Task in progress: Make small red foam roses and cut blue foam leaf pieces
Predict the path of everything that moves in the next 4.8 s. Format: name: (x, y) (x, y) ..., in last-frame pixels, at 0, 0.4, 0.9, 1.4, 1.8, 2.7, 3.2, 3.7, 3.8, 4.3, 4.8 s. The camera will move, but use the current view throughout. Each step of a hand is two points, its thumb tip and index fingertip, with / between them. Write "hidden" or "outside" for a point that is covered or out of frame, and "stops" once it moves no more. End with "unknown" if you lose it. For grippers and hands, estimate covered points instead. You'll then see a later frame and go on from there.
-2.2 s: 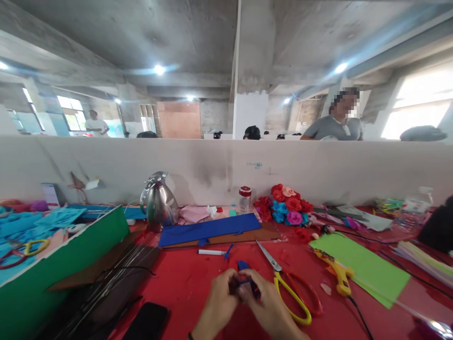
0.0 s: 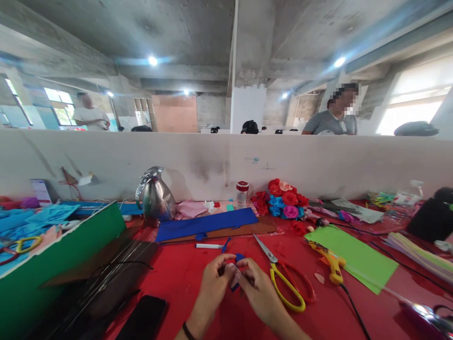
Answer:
small pink petal-shaped template: (233, 275) (227, 267) (228, 268) (232, 266) (236, 262) (235, 261) (235, 261) (236, 263) (237, 262) (226, 259) (227, 260)
small blue foam leaf piece: (235, 283) (231, 278) (230, 277) (234, 273) (237, 270) (238, 266) (238, 266) (240, 263) stops
left hand: (235, 266)/(236, 260) (231, 266)/(233, 257) (229, 264)/(230, 256) (233, 262)/(234, 259) (235, 265)/(241, 258) (228, 270)/(238, 259) (231, 267)/(239, 264) (230, 270)/(241, 266) (230, 270)/(240, 266) (222, 260)/(230, 252) (225, 258)/(231, 255)
right hand: (235, 268)/(235, 268) (231, 266)/(230, 273) (232, 273)/(230, 271) (237, 268)/(236, 272) (236, 266)/(236, 269) (237, 271)/(236, 274) (236, 272)/(235, 274) (237, 267)/(240, 274) (236, 265)/(241, 275) (239, 263)/(244, 271) (240, 262)/(240, 264)

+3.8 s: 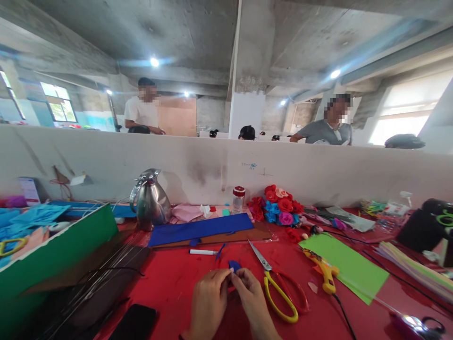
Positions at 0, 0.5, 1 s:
small pink petal-shaped template: (231, 270) (220, 267) (221, 268)
left hand: (223, 278)/(234, 274) (216, 268)/(224, 259) (219, 266)/(225, 262)
right hand: (230, 274)/(235, 283) (233, 272)/(238, 280) (235, 270)/(234, 272)

